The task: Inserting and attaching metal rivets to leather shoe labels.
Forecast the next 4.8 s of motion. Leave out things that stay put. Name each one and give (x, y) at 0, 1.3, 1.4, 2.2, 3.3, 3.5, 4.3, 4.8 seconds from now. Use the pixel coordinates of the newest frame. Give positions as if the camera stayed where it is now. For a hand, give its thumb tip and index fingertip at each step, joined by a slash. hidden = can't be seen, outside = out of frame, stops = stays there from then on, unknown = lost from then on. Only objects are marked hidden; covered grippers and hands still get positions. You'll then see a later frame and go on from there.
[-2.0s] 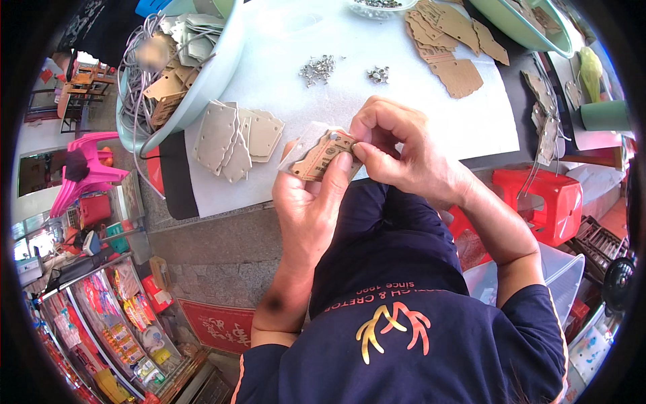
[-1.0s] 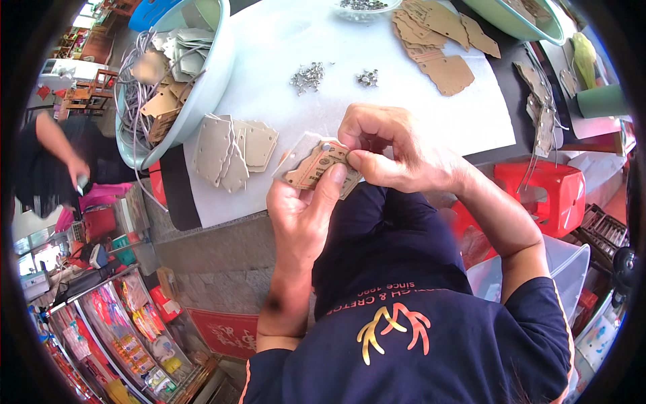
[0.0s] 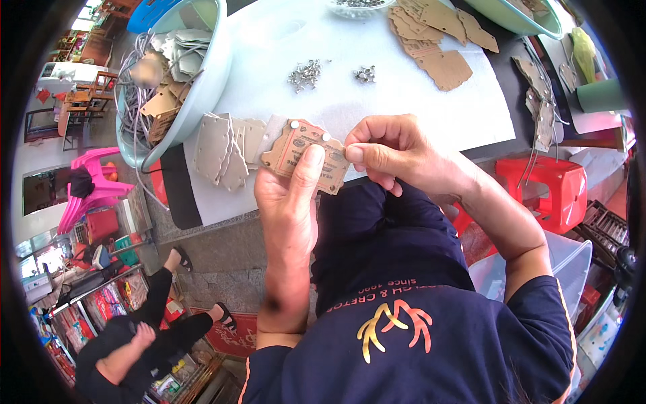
riveted tan label with grey backing: (305, 155) (308, 151) (309, 151) (321, 152) (335, 146) (332, 144) (321, 164) (315, 164)
left hand: (311, 151)/(308, 130) (300, 161)/(313, 135) (300, 161)/(313, 134) (308, 164)/(341, 138) (313, 158)/(333, 124) (268, 157)/(298, 110) (328, 172)/(258, 120) (331, 166)/(229, 133)
right hand: (352, 149)/(350, 162) (371, 163)/(365, 161) (369, 164)/(364, 164) (368, 176)/(367, 178) (387, 154)/(374, 172) (389, 149)/(374, 173) (381, 172)/(361, 179) (370, 188)/(360, 179)

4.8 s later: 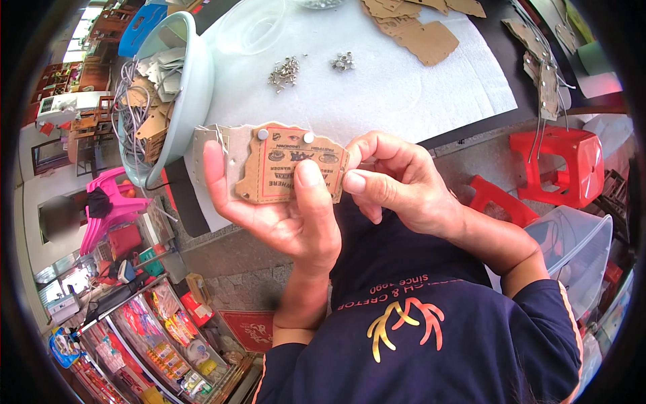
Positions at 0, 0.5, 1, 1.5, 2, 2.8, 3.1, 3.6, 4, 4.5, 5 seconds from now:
riveted tan label with grey backing: (289, 164) (284, 166) (300, 149) (321, 167) (317, 184) (297, 156) (287, 145) (278, 168) (269, 172) (282, 173) (273, 169)
left hand: (304, 164)/(205, 147) (303, 165)/(200, 153) (290, 143)/(265, 116) (299, 176)/(281, 149) (289, 162)/(289, 140) (306, 177)/(306, 166) (302, 188)/(278, 174) (297, 186)/(302, 167) (294, 184)/(294, 167) (304, 185)/(296, 162) (294, 179)/(295, 165)
right hand: (352, 180)/(342, 172) (345, 176)/(338, 168) (341, 161)/(325, 139) (330, 121)/(322, 122) (333, 140)/(325, 135) (338, 122)/(345, 152) (328, 130)/(340, 161) (311, 171)/(321, 171) (295, 148)/(302, 143) (317, 48)/(321, 40) (316, 47)/(323, 41)

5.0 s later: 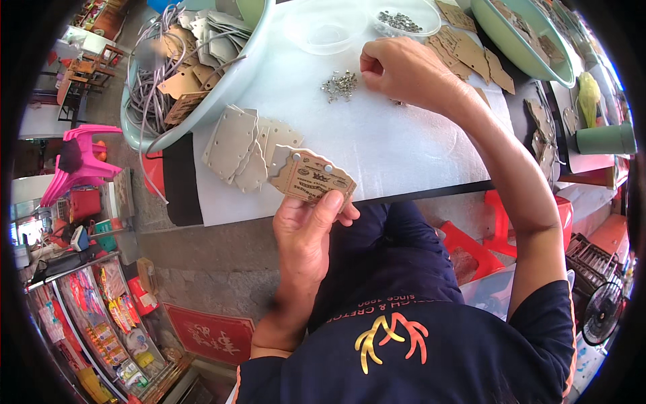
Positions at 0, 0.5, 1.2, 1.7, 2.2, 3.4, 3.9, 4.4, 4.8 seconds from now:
riveted tan label with grey backing: (311, 177) (314, 155) (331, 154) (325, 153) (323, 149) (341, 144) (334, 144) stops
metal rivet post: hidden (358, 155) (377, 159) (373, 160) (371, 157) (370, 164) (375, 156) (381, 154) (382, 155)
left hand: (332, 193)/(333, 179) (335, 174)/(339, 160) (353, 172)/(353, 157) (349, 169)/(346, 146) (347, 165)/(343, 144) (345, 161)/(356, 148) (356, 166)/(349, 144) (359, 168)/(348, 134) (358, 167)/(350, 138)
right hand: (374, 72)/(380, 69) (370, 157)/(362, 159) (381, 167)/(371, 170) (382, 166)/(370, 169) (380, 161)/(364, 162) (381, 166)/(365, 164) (379, 166)/(368, 163) (388, 160)/(381, 166) (394, 157)/(381, 167)

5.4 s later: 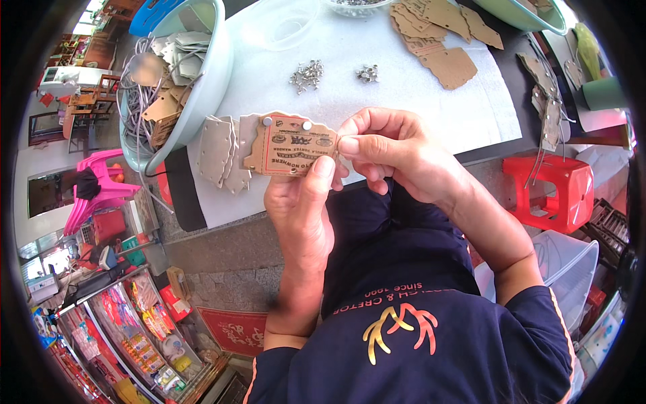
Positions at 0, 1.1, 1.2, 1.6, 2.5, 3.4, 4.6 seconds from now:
riveted tan label with grey backing: (290, 145) (300, 153) (297, 153) (297, 154) (292, 148) (299, 152) (303, 159)
metal rivet cap: hidden hidden hidden (371, 68) (338, 152) (344, 146) (347, 151)
left hand: (323, 163)/(317, 131) (329, 170)/(325, 146) (327, 169)/(323, 147) (326, 172)/(322, 148) (318, 152)/(321, 133) (329, 158)/(328, 137) (336, 166)/(327, 138)
right hand: (346, 141)/(341, 145) (400, 62)/(402, 56) (396, 59)/(394, 52) (386, 63)/(385, 60) (347, 156)/(351, 153) (348, 153)/(357, 151) (350, 155)/(352, 146)

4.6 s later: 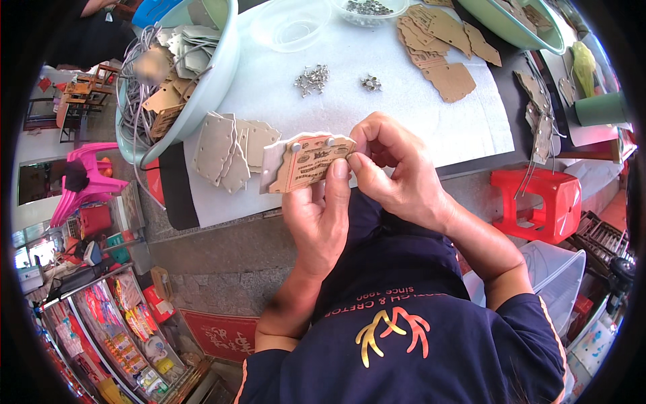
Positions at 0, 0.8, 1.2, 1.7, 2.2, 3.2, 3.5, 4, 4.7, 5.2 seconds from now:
riveted tan label with grey backing: (306, 162) (307, 140) (319, 156) outside hidden hidden hidden hidden hidden hidden
tan printed leather label: (450, 31) (450, 31) (450, 31) (450, 31) (447, 30) (458, 57) (350, 153) (304, 190) (312, 168) (335, 154)
grey backing piece: (214, 147) (214, 147) (214, 147) (214, 147) (214, 147) (214, 147) (214, 147) (214, 147) (213, 152) (288, 143)
left hand: (339, 169)/(331, 142) (329, 156)/(329, 132) (355, 177)/(348, 153) (343, 177)/(331, 164) (327, 173)/(325, 168) (332, 172)/(332, 167) (335, 184)/(333, 163) (248, 212)/(248, 197) (210, 174)/(196, 164) (284, 151)/(275, 125)
right hand: (352, 159)/(355, 151) (363, 137)/(355, 157) (364, 169)/(362, 174) (523, 12)/outside (453, 44)/(458, 33) (475, 54)/(470, 55) (374, 144)/(375, 150) (320, 181)/(322, 181) (328, 158)/(329, 164) (360, 161)/(350, 132)

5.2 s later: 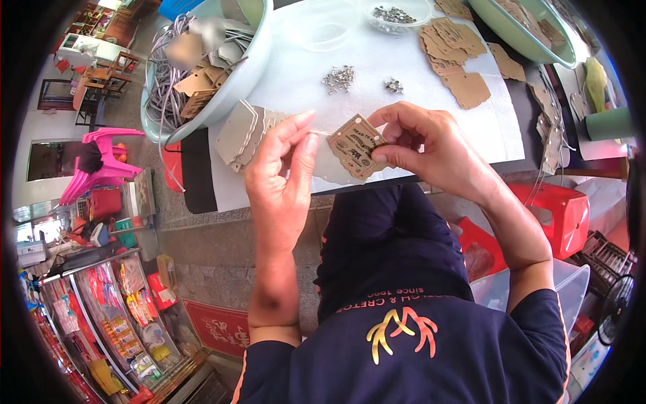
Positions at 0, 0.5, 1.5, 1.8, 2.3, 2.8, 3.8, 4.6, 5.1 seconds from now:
tan printed leather label: (358, 147) (361, 151) (343, 157) (342, 160) (356, 174) (367, 140) (395, 161) (392, 153) (379, 156)
grey backing piece: (316, 132) (339, 141) (340, 151) (339, 154) (354, 169) (355, 148) (377, 156) (378, 154) (368, 156)
left hand: (312, 139)/(305, 115) (334, 128)/(333, 112) (336, 149)/(347, 139) (326, 152)/(344, 147) (346, 142)/(357, 146) (357, 160)/(356, 140) (349, 157)/(367, 156) (363, 154)/(371, 147) (351, 151)/(359, 145)
right hand: (382, 155)/(374, 128) (382, 149)/(379, 131) (363, 169)/(376, 160) (353, 179)/(390, 171) (369, 150)/(370, 134) (402, 128)/(387, 112) (409, 160)/(403, 129) (399, 162)/(398, 126) (388, 164)/(388, 129)

